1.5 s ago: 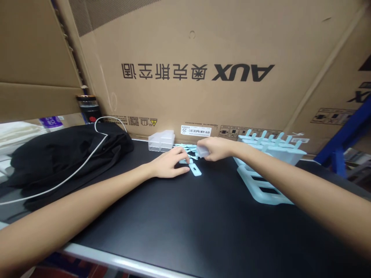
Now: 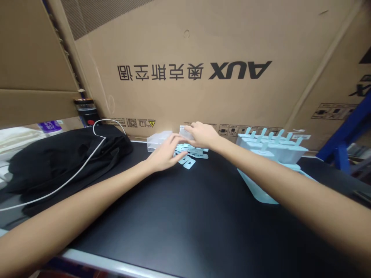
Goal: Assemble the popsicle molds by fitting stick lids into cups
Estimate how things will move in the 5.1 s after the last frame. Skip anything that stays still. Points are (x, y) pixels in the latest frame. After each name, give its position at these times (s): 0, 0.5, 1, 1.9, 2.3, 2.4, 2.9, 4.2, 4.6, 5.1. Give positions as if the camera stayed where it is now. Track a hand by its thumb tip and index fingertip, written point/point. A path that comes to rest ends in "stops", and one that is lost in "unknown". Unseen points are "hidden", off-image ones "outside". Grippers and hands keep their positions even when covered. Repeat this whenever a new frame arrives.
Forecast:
clear plastic popsicle cup: (186, 132) (167, 124) (154, 136) stops
clear plastic popsicle cup: hidden hidden (259, 161) (258, 160) (258, 160) (259, 159) (244, 151) (202, 146) (197, 148) (172, 124)
light blue stick lid: hidden hidden (263, 152) (261, 151) (261, 150) (261, 149) (244, 139) (200, 153) hidden hidden
left hand: (187, 154)/(188, 143) (160, 130)/(156, 130) (152, 135)/(150, 135) (153, 137)/(153, 135) (179, 155)/(179, 155) (188, 164)/(187, 164) (191, 169)/(192, 169) (190, 169)/(193, 164) (191, 156)/(194, 146) (163, 131)/(165, 129)
right hand: (183, 138)/(186, 131) (188, 139)/(189, 128) (278, 143)/(281, 142) (245, 165)/(268, 174) (246, 162)/(266, 172) (247, 162)/(265, 171) (235, 158)/(247, 156) (198, 153)/(204, 141) (193, 153)/(191, 141) (196, 142)/(193, 128)

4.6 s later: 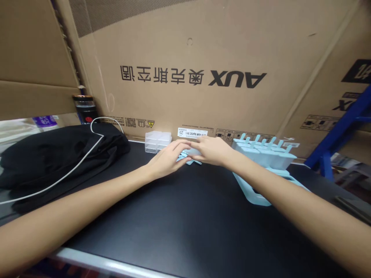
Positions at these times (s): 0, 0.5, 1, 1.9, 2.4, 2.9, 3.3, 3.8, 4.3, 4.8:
clear plastic popsicle cup: (194, 151) (172, 126) (152, 130) stops
clear plastic popsicle cup: hidden hidden hidden hidden (281, 161) (283, 161) (286, 159) (279, 148) (203, 142) (202, 148)
light blue stick lid: hidden hidden hidden hidden (286, 154) (286, 153) (290, 150) (289, 138) (199, 144) (199, 156)
left hand: (189, 158)/(192, 148) (163, 133)/(164, 130) (149, 133)/(150, 130) (152, 133)/(148, 131) (171, 154)/(170, 155) (180, 170)/(182, 171) stops
right hand: (190, 155)/(189, 144) (195, 145)/(192, 131) (252, 153)/(253, 142) (254, 155)/(264, 162) (280, 155)/(293, 153) (271, 163)/(283, 170) (272, 160)/(287, 166) (265, 153)/(272, 151) (205, 150)/(205, 137) (194, 155)/(203, 145)

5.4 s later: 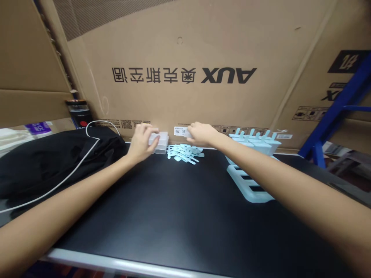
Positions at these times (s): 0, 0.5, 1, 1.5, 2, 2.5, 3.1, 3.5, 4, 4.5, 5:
clear plastic popsicle cup: (189, 134) (164, 125) (161, 132) stops
clear plastic popsicle cup: hidden hidden hidden hidden hidden (258, 152) (260, 153) (260, 151) (260, 134) (200, 141) (192, 142)
light blue stick lid: hidden hidden hidden hidden hidden (262, 144) (263, 144) (263, 142) (266, 126) (198, 142) (190, 147)
left hand: (159, 138)/(159, 134) (149, 132)/(146, 125) (147, 130)/(148, 132) (148, 131)/(150, 132) (145, 130)/(143, 130) (174, 162)/(171, 161) (178, 164)/(180, 165) stops
right hand: (187, 138)/(190, 134) (170, 127)/(167, 125) (168, 129)/(165, 129) (161, 131)/(165, 129) (163, 127)/(170, 123) (267, 134)/(266, 137) (249, 153)/(263, 158) (250, 152)/(263, 158) (251, 139)/(255, 135) (200, 148)/(201, 136) (189, 147)/(195, 136)

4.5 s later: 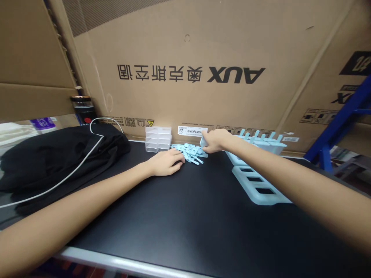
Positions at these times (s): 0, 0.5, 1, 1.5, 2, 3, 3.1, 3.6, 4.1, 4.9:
clear plastic popsicle cup: (205, 141) (196, 142) (197, 150) (189, 164) (202, 188) (158, 159) stops
clear plastic popsicle cup: (247, 153) (247, 153) (247, 153) (247, 153) (247, 153) (247, 153) (247, 153) (247, 151) (249, 151) (213, 145)
light blue stick lid: (202, 142) (193, 147) hidden hidden hidden hidden hidden hidden hidden hidden
light blue stick lid: (250, 144) (250, 144) (250, 144) (250, 144) (250, 144) (250, 144) (250, 144) (249, 145) (252, 143) (208, 146)
left hand: (181, 164)/(183, 164) (181, 164)/(184, 164) (185, 163)/(185, 149) (185, 174)/(182, 171) (194, 200)/(191, 197) (160, 168)/(164, 163) stops
right hand: (204, 149)/(205, 136) (193, 147)/(199, 136) (195, 155)/(199, 148) (207, 167)/(202, 161) (238, 170)/(238, 170) (256, 153)/(258, 153) (250, 152)/(255, 154) (237, 154)/(253, 160) (240, 154)/(253, 160) (213, 154)/(216, 144)

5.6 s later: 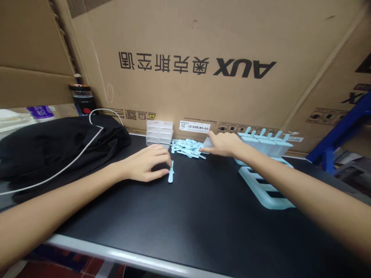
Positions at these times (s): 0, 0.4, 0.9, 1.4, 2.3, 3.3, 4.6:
clear plastic popsicle cup: hidden hidden (161, 153) (162, 153) (169, 106) (168, 118) (168, 118)
clear plastic popsicle cup: (209, 143) (181, 171) (191, 158) (190, 152) (199, 107) (182, 107) (154, 117)
light blue popsicle stick: (171, 172) (172, 177) (180, 158) hidden hidden hidden hidden
left hand: (168, 171)/(170, 168) (167, 164)/(169, 164) (160, 156)/(161, 156) (160, 158)/(162, 157) (167, 102)/(168, 102) (157, 112)/(156, 107) (147, 118)/(144, 114)
right hand: (200, 149)/(211, 137) (185, 179)/(176, 170) (194, 165)/(191, 159) (191, 157)/(190, 151) (202, 111)/(203, 108) (189, 107)/(184, 101) (248, 137)/(251, 136)

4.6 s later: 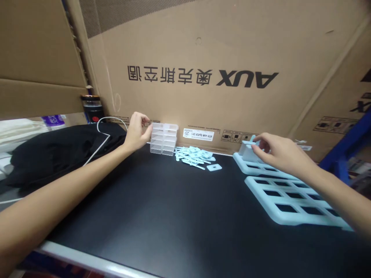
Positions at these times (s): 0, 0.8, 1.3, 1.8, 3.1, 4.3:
clear plastic popsicle cup: hidden (289, 159) (288, 159) (309, 146) (219, 151) (169, 120)
light blue stick lid: hidden (292, 151) (292, 151) (323, 136) (217, 157) (219, 155)
left hand: (152, 127)/(149, 122) (187, 171)/(190, 172) (187, 171)/(191, 171) (187, 172)/(191, 171) (187, 172)/(191, 171) (183, 164)/(184, 162)
right hand: (253, 146)/(255, 145) (283, 157)/(298, 153) (279, 158)/(290, 164) (300, 143)/(307, 145) (213, 157)/(221, 148) (177, 119)/(173, 117)

